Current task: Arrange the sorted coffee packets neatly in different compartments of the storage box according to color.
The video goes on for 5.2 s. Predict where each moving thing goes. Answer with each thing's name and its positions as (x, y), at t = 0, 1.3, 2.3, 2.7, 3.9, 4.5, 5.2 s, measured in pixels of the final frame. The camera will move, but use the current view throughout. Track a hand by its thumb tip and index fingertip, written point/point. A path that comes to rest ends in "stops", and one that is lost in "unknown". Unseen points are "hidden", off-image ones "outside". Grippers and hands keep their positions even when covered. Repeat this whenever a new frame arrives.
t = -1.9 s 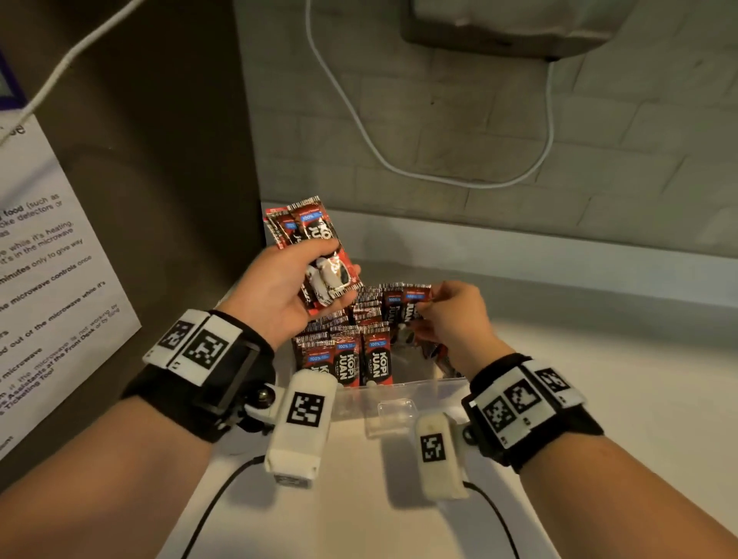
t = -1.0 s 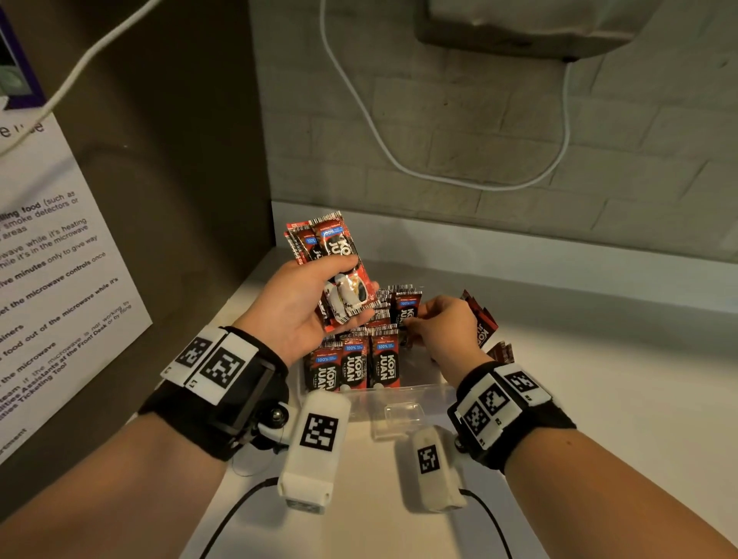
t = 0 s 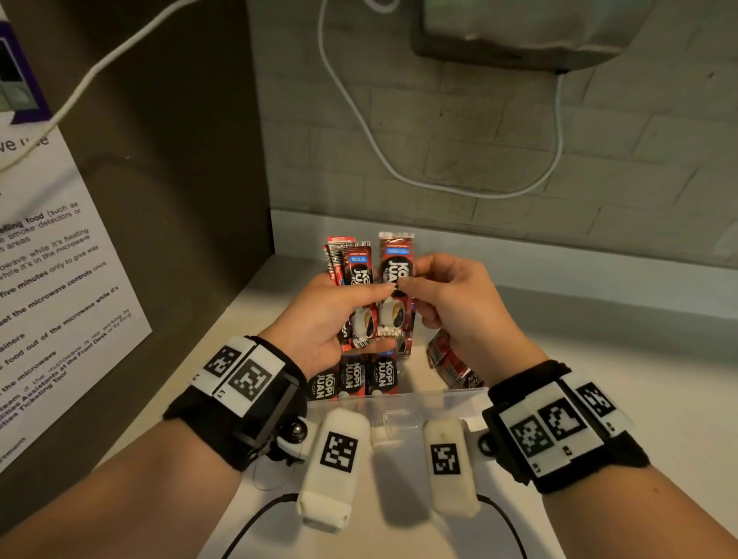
small bunch of red Kopi Juan packets: (352, 293) (332, 287) (348, 294) (346, 291) (357, 296) hidden hidden
red and black Kopi Juan packet: (397, 285) (405, 319) hidden hidden hidden hidden hidden
red and black Kopi Juan packet: (361, 294) (336, 290) (419, 284) (410, 330) (405, 335) hidden hidden
red and black Kopi Juan packet: hidden hidden (358, 289) (357, 288) (370, 292) (399, 297) (419, 323)
left hand: (395, 290)/(393, 278) (357, 274)/(357, 265) (376, 279)/(378, 279) (371, 279)/(374, 275) (381, 294)/(382, 284) (391, 276)/(382, 277) (357, 253)/(356, 270)
right hand: (401, 283)/(406, 281) (413, 335)/(417, 328) (425, 293)/(429, 292) (426, 336)/(419, 337) (416, 274)/(424, 288) (413, 298)/(404, 285) (426, 328)/(428, 328)

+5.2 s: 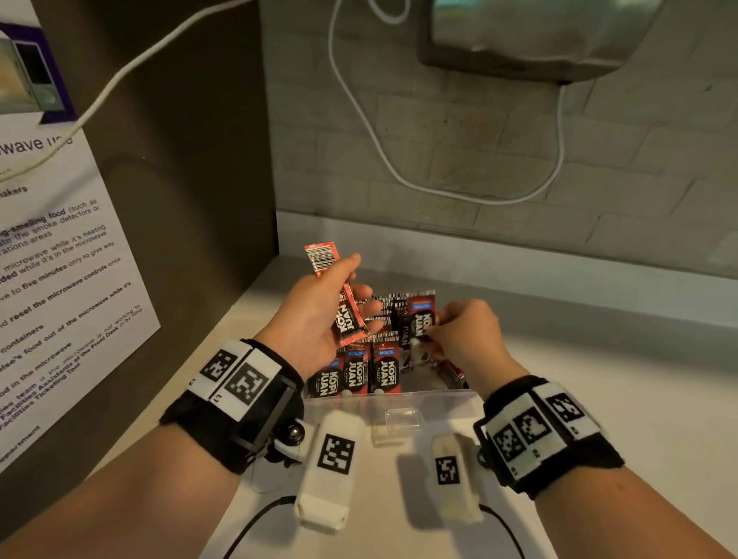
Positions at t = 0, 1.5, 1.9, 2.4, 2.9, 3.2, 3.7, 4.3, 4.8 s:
large bunch of red Kopi Juan packets: (452, 373) (452, 373) (452, 373) (452, 373) (452, 373) (452, 373) (452, 373) (452, 373) (457, 352)
red and black Kopi Juan packet: (421, 324) (410, 335) hidden hidden hidden hidden hidden hidden hidden
red and black Kopi Juan packet: (338, 295) (396, 299) (400, 298) (425, 328) (411, 340) (410, 336) stops
left hand: (363, 254)/(361, 271) (399, 317)/(410, 290) (384, 281)/(377, 263) (313, 326)/(282, 290) (325, 390)/(338, 329) (327, 392)/(338, 328) (329, 393)/(334, 328) (322, 389)/(321, 321) (455, 379)/(453, 336)
right hand: (428, 329)/(430, 329) (421, 242)/(425, 252) (430, 308)/(436, 305) (433, 333)/(432, 334) (421, 349)/(420, 348) (413, 346)/(416, 342) (405, 350)/(415, 338) (417, 341)/(431, 322) (448, 340)/(433, 308)

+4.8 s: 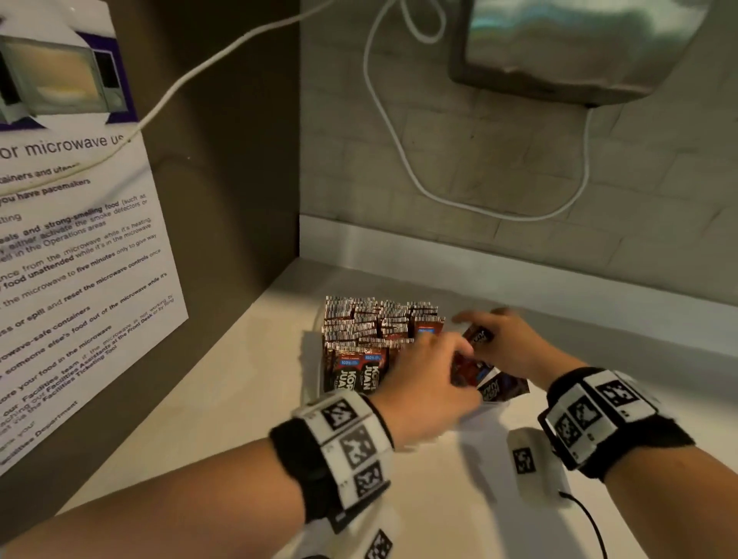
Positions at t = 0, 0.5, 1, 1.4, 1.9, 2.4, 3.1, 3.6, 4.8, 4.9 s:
large bunch of red Kopi Juan packets: (479, 360) (482, 346) (511, 319) (528, 319) (457, 340) (412, 308) (400, 309) (400, 309) (358, 287) (349, 283)
red and black Kopi Juan packet: hidden hidden hidden hidden hidden hidden hidden hidden (484, 291) (479, 314)
left hand: (470, 389)/(470, 347) (520, 411)/(483, 365) (504, 362)/(493, 358) (440, 284)/(460, 271) (515, 349)/(463, 275) (435, 285)/(419, 255) (412, 266)/(434, 272) (424, 268)/(410, 258) (390, 269)/(394, 279) (379, 264)/(383, 272)
right hand: (463, 351)/(449, 318) (474, 345)/(467, 340) (532, 304)/(513, 296) (548, 299)/(535, 291) (453, 310)/(452, 303) (397, 353)/(417, 318) (409, 317)/(389, 303) (376, 370)/(385, 298) (501, 268)/(501, 264) (489, 292)/(489, 292)

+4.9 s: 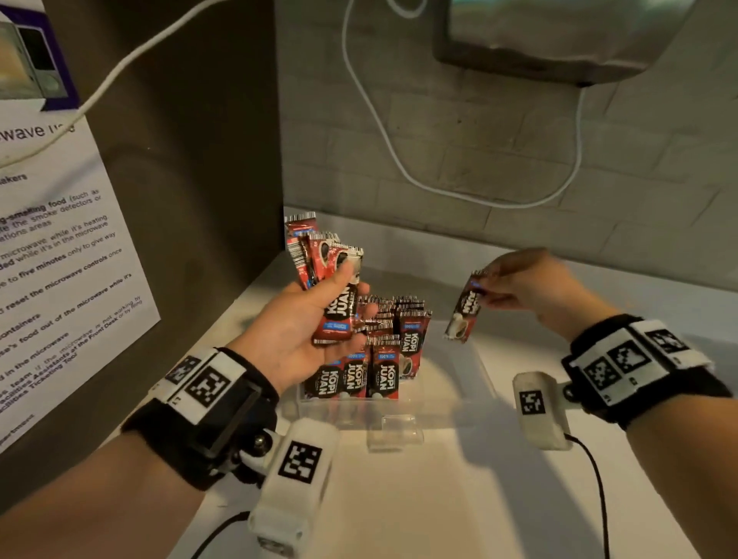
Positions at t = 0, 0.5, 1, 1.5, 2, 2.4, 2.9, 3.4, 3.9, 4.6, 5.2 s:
large bunch of red Kopi Juan packets: (326, 280) (313, 280) (337, 290) (385, 304) (363, 283) (319, 280) (319, 284) (337, 294) (370, 304) (347, 292) (345, 294)
red and black Kopi Juan packet: (467, 308) (448, 328) (449, 329) (443, 333) (443, 333) (443, 333) (443, 333) hidden hidden hidden hidden
red and black Kopi Juan packet: hidden hidden hidden (423, 316) (423, 349) (450, 297) (452, 329) (450, 332) (447, 331) hidden hidden
red and black Kopi Juan packet: hidden hidden hidden hidden hidden hidden hidden hidden (386, 309) (400, 328) (432, 311)
left hand: (356, 260)/(362, 268) (346, 266)/(348, 274) (360, 293)/(367, 287) (426, 339)/(421, 316) (411, 306)/(398, 289) (361, 277)/(357, 282) (357, 280)/(353, 282) (376, 298)/(373, 293) (396, 320)/(390, 307) (392, 307)/(383, 294) (387, 296)/(384, 298)
right hand: (477, 285)/(477, 285) (462, 304)/(459, 311) (461, 297)/(460, 295) (431, 284)/(435, 280) (405, 333)/(407, 320) (460, 283)/(469, 272) (467, 309)/(467, 312) (463, 313)/(468, 308) (438, 271)/(444, 268) (423, 353)/(426, 336) (444, 271)/(442, 265)

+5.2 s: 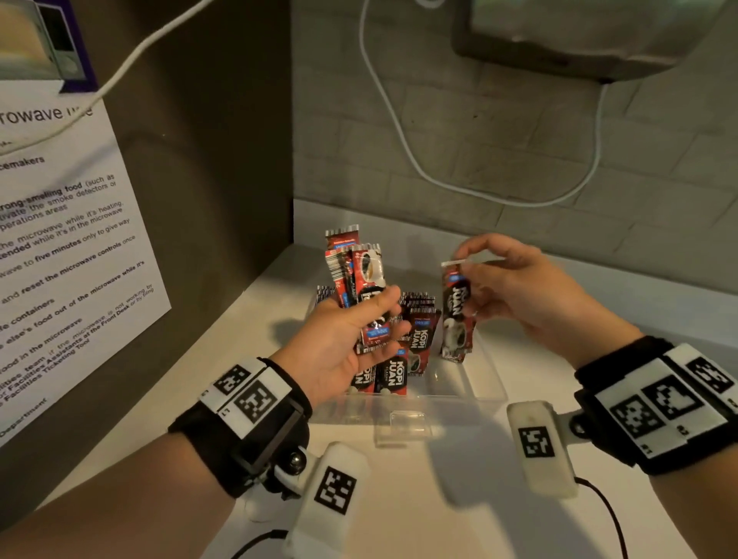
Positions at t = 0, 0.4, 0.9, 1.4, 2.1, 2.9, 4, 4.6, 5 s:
large bunch of red Kopi Juan packets: (359, 288) (341, 284) (347, 288) (359, 292) (365, 294) (358, 282) (338, 286) (358, 298) (386, 310)
red and black Kopi Juan packet: (457, 307) (460, 329) (460, 331) (460, 328) (458, 340) (458, 340) hidden hidden hidden
red and black Kopi Juan packet: hidden hidden hidden hidden (380, 295) (418, 309) (461, 331) (451, 330) (451, 330)
red and black Kopi Juan packet: hidden hidden hidden hidden hidden (368, 290) (347, 290) (367, 305) (419, 333)
left hand: (401, 292)/(398, 293) (380, 283)/(377, 284) (384, 293)/(380, 291) (383, 315)/(386, 297) (389, 319)/(392, 301) (404, 306)/(397, 293) (383, 290)/(377, 288) (383, 301)/(395, 298) (428, 340)/(424, 325)
right hand: (459, 268)/(457, 261) (479, 313)/(481, 312) (479, 315)/(480, 309) (488, 310)/(477, 305) (481, 308)/(482, 288) (445, 331)/(447, 316) (476, 320)/(480, 313) (463, 313)/(488, 274) (417, 295)/(423, 300)

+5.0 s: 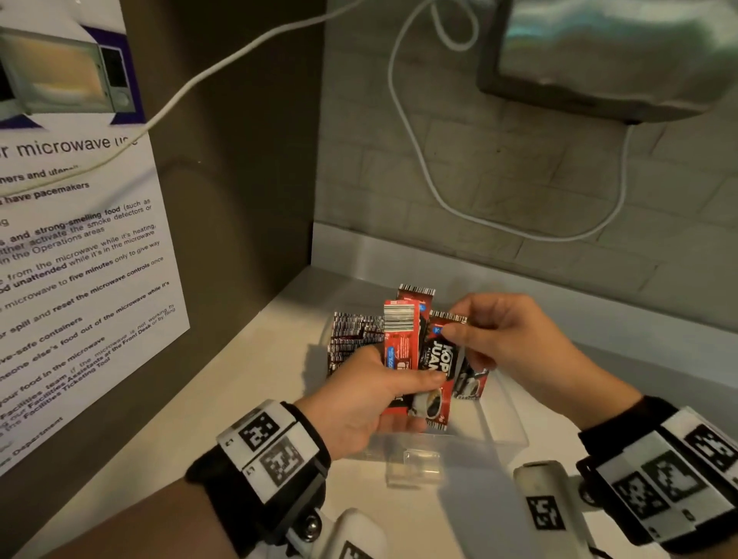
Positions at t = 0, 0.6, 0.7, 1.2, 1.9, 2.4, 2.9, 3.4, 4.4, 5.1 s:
large bunch of red Kopi Juan packets: (405, 343) (360, 313) (362, 318) (380, 328) (417, 351) (383, 338) (362, 294) (362, 307) (382, 342) (418, 347)
red and black Kopi Juan packet: (438, 369) (495, 356) (493, 374) (482, 373) (482, 376) (482, 376) (482, 376) hidden hidden hidden
red and black Kopi Juan packet: (400, 352) (352, 317) (354, 321) (378, 331) (444, 355) (457, 329) (435, 358) (489, 353) (482, 376) (484, 386)
red and black Kopi Juan packet: hidden (374, 304) (375, 310) (388, 317) (390, 331) (391, 341) (371, 298) (370, 310) (390, 347) (448, 377)
left hand: (448, 378)/(444, 361) (382, 313)/(389, 313) (378, 312)/(394, 313) (402, 323)/(411, 327) (451, 353)/(446, 345) (404, 321)/(416, 331) (415, 318)/(394, 302) (392, 295)/(391, 299) (401, 340)/(413, 338) (461, 376)/(455, 366)
right hand: (438, 330)/(443, 335) (512, 330)/(520, 326) (504, 353)/(512, 350) (497, 358)/(493, 349) (472, 310)/(470, 300) (466, 339)/(490, 316) (472, 353)/(452, 339) (511, 324)/(513, 318) (502, 359)/(498, 350) (471, 331)/(474, 337)

